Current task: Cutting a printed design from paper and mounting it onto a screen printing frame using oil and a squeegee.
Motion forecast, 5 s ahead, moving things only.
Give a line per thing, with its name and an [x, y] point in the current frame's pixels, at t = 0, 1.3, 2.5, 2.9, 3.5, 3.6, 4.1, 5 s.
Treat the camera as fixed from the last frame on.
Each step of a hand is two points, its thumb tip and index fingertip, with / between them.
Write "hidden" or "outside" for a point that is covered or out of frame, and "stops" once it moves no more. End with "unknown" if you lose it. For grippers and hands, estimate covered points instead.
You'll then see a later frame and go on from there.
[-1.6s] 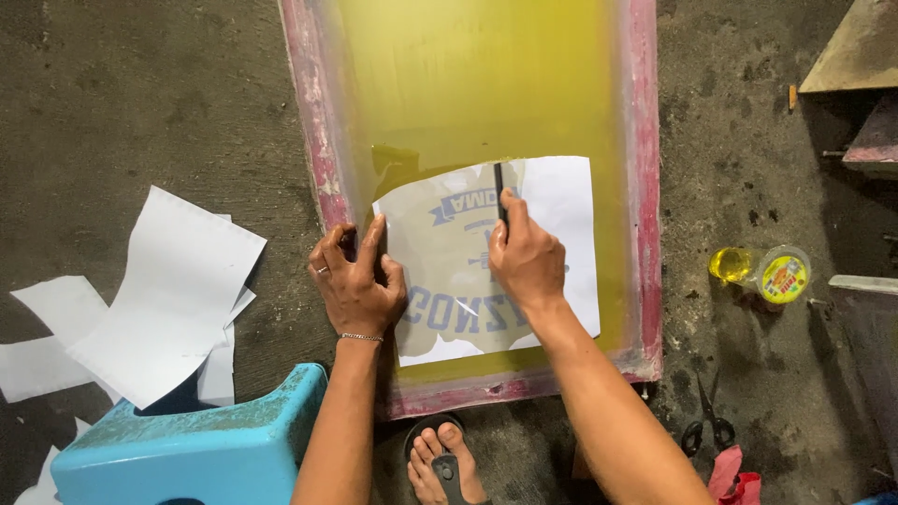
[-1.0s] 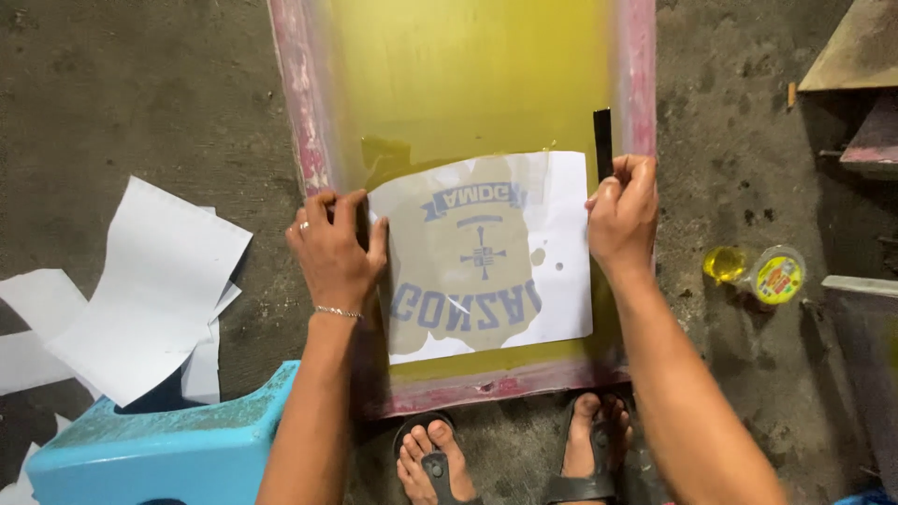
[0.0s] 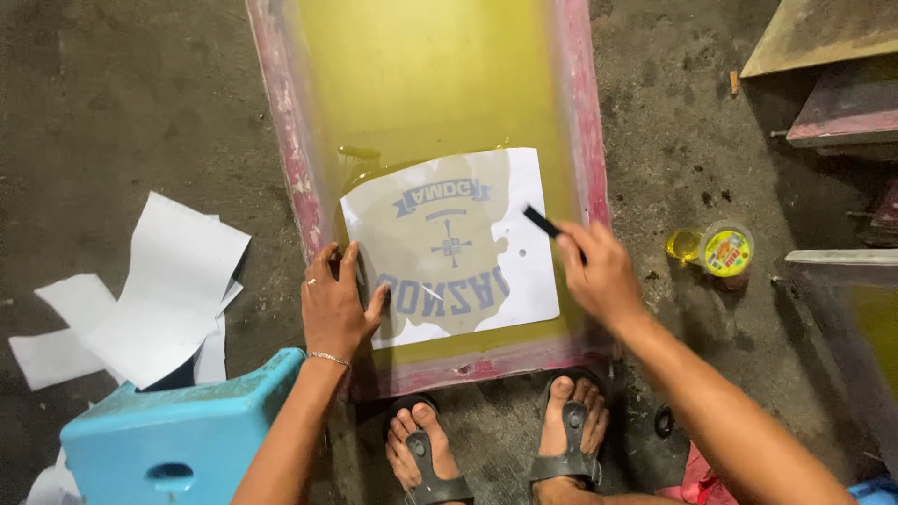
black squeegee strip: [553, 231] [342, 172] [502, 182] [426, 178] [503, 222] [497, 223] [508, 241] [558, 210]
left hand: [384, 289]/[353, 244] [386, 302]/[362, 268] [389, 302]/[368, 269] [387, 299]/[370, 268] [387, 298]/[369, 269] [387, 298]/[369, 269] [388, 302]/[370, 270] [421, 332]/[426, 298]
right hand: [556, 243]/[551, 232] [358, 206]/[351, 185] [487, 210]/[495, 193] [436, 211]/[435, 187] [498, 227]/[509, 218] [490, 227]/[504, 216] [503, 248]/[517, 238] [575, 240]/[574, 233]

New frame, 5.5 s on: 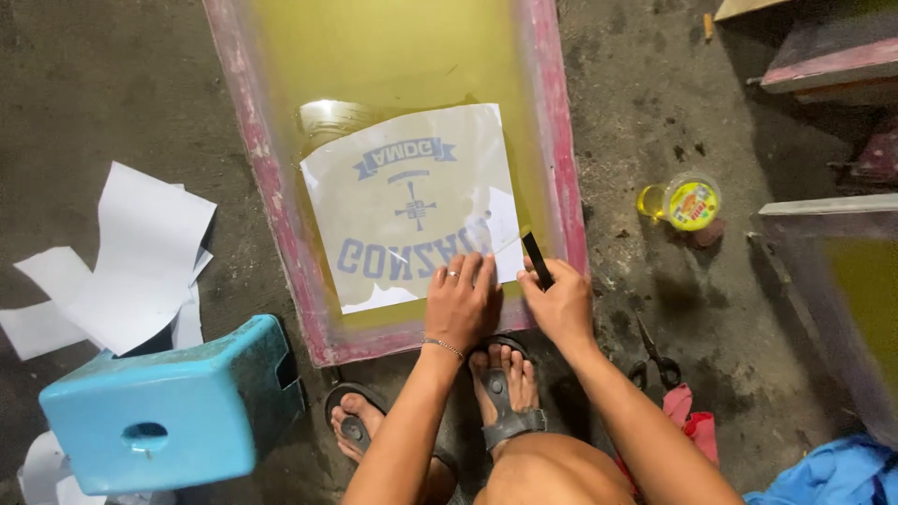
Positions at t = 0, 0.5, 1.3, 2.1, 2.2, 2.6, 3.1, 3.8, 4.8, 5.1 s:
black squeegee strip: [539, 265] [537, 256] [536, 259] [557, 263] [558, 260] [529, 170] [515, 118] [518, 118] [523, 121] [525, 123]
paper with printed Gonzaga design: [415, 209] [415, 209] [421, 211] [427, 211] [428, 210] [422, 209] [413, 193] [408, 173] stops
left hand: [501, 282]/[493, 258] [495, 284]/[487, 276] [364, 308]/[362, 315] [373, 311]/[374, 321] [373, 312]/[374, 321] [340, 236]/[337, 246] [318, 182]/[314, 192] [329, 175]/[319, 194] stops
right hand: [522, 278]/[526, 269] [515, 267]/[523, 277] [527, 264]/[535, 276] [537, 260]/[541, 268] [540, 260]/[543, 267] [506, 179]/[521, 181] [493, 116]/[507, 132] [499, 121]/[521, 134] stops

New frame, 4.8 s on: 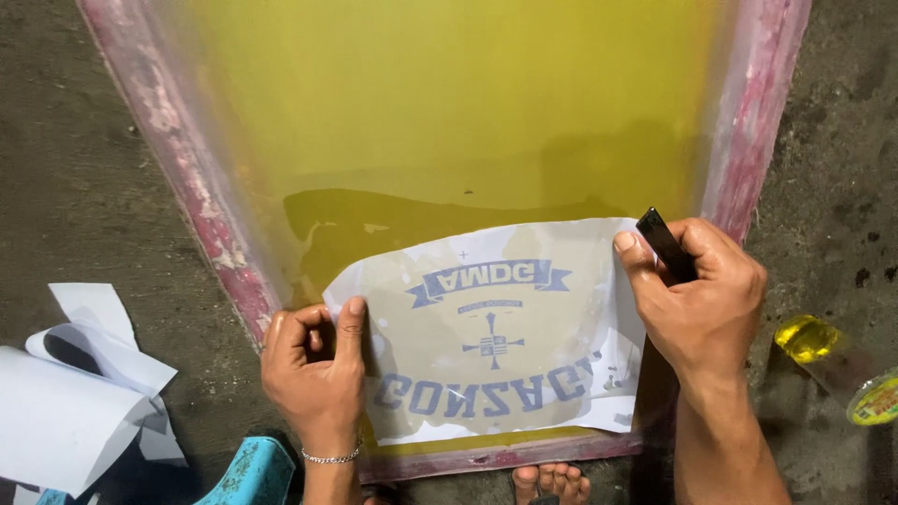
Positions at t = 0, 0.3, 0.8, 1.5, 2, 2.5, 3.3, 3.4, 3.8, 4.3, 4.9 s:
black squeegee strip: [671, 252] [674, 256] [669, 253] [674, 251] [671, 252] [669, 252] [668, 250] [668, 250] [652, 342] [634, 409] [637, 408]
left hand: [355, 303]/[337, 327] [353, 302]/[335, 325] [483, 308]/[462, 247] [364, 301]/[320, 287] [367, 302]/[304, 297] [346, 305]/[334, 318] [344, 301]/[332, 318] [344, 302]/[331, 318] [366, 367]/[353, 382] [397, 433]/[384, 450] [397, 432]/[384, 451]
right hand: [631, 235]/[661, 269] [632, 233]/[659, 264] [632, 235]/[657, 239] [636, 233]/[661, 240] [634, 232]/[659, 243] [633, 232]/[658, 240] [632, 230]/[658, 241] [631, 232]/[659, 240] [627, 337]/[643, 337] [615, 403]/[631, 418] [616, 400]/[632, 419]

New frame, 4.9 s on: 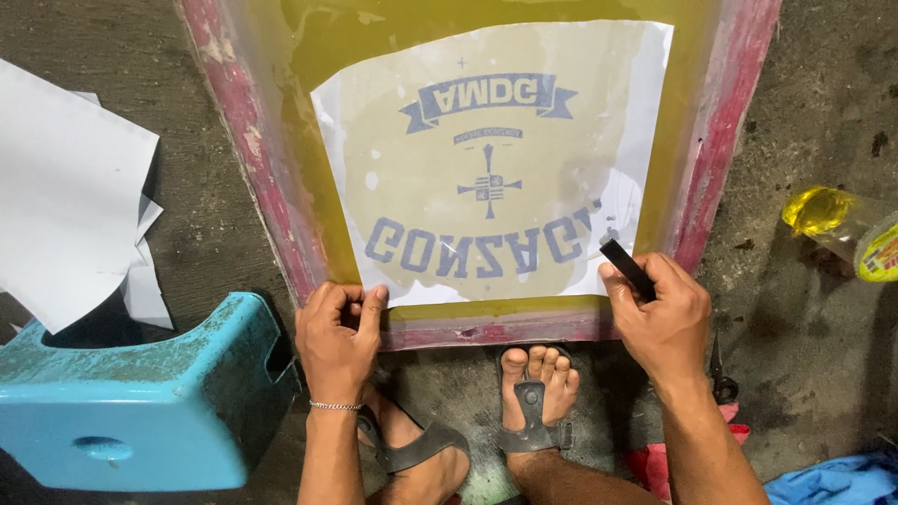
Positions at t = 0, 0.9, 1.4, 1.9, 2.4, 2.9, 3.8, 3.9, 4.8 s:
black squeegee strip: [631, 274] [680, 90] [687, 80] [689, 79] [691, 80] [689, 81] [688, 75] [688, 76] [634, 266]
paper with printed Gonzaga design: [490, 182] [488, 180] [482, 164] [480, 161] [482, 163] [481, 162] [484, 163] [486, 165] [491, 178]
left hand: [382, 288]/[368, 306] [344, 195]/[331, 215] [341, 185]/[332, 196] [340, 182]/[332, 195] [342, 181]/[332, 195] [340, 181]/[332, 194] [341, 182]/[334, 195] [341, 181]/[333, 195] [377, 290]/[364, 301]
right hand: [610, 266]/[626, 285] [649, 89]/[669, 104] [651, 65]/[670, 82] [653, 64]/[671, 88] [654, 67]/[671, 87] [652, 67]/[671, 84] [652, 63]/[669, 80] [653, 63]/[669, 81] [610, 259]/[627, 275]

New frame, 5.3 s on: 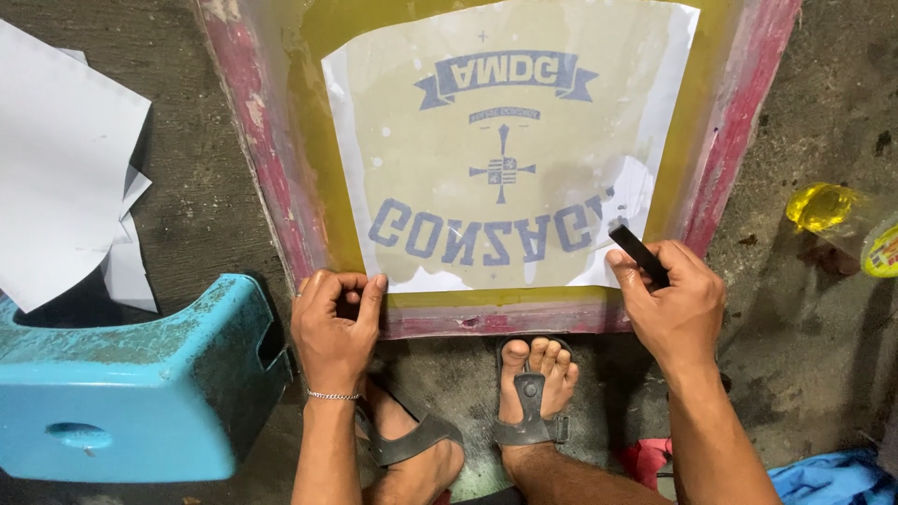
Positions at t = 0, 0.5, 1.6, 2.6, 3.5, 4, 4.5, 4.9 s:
black squeegee strip: [643, 260] [657, 258] [480, 116] [429, 60] [608, 91] [673, 112] [576, 309] [535, 241]
left hand: [378, 278]/[367, 290] [380, 280]/[345, 270] [386, 146]/[356, 60] [375, 135]/[334, 42] [386, 140]/[347, 50] [382, 153]/[340, 56] [545, 341]/[519, 357] [494, 330]/[480, 315]
right hand: [617, 251]/[634, 271] [657, 265]/[650, 248] [476, 147]/[469, 111] [444, 95]/[432, 66] [615, 97]/[617, 80] [680, 118]/[695, 97] [605, 302]/[669, 256] [569, 287]/[545, 287]

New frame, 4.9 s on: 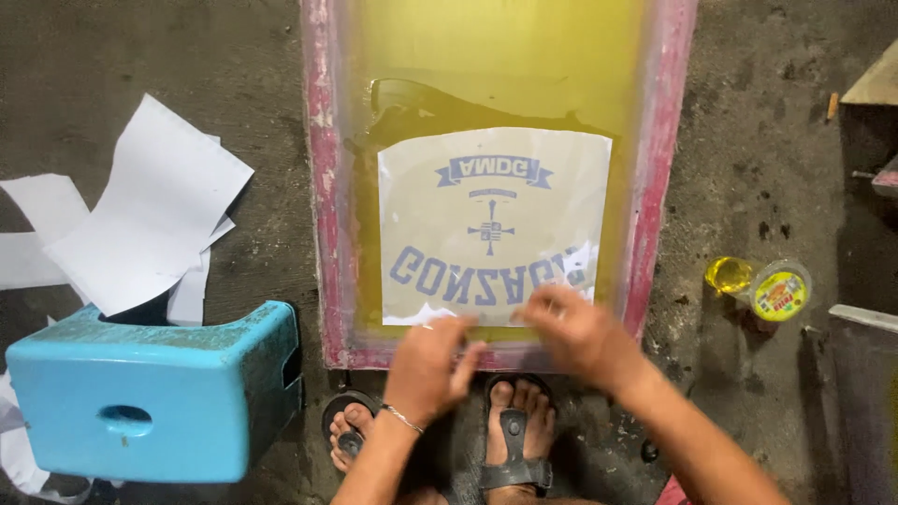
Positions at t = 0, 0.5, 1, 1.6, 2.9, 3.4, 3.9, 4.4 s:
black squeegee strip: [513, 274] [480, 218] [481, 263] [490, 288] [561, 308] [535, 293] [573, 301] [570, 293]
left hand: [481, 343]/[471, 333] [447, 360]/[396, 315] [450, 360]/[395, 315] [450, 361]/[396, 315] [443, 360]/[392, 316] [444, 360]/[392, 315] [445, 360]/[394, 315] [541, 366]/[546, 327]
right hand: [538, 308]/[521, 307] [495, 217]/[483, 225] [498, 263]/[483, 266] [513, 291]/[493, 289] [561, 320]/[562, 311] [538, 305]/[538, 299] [580, 315]/[578, 303] [594, 296]/[576, 288]

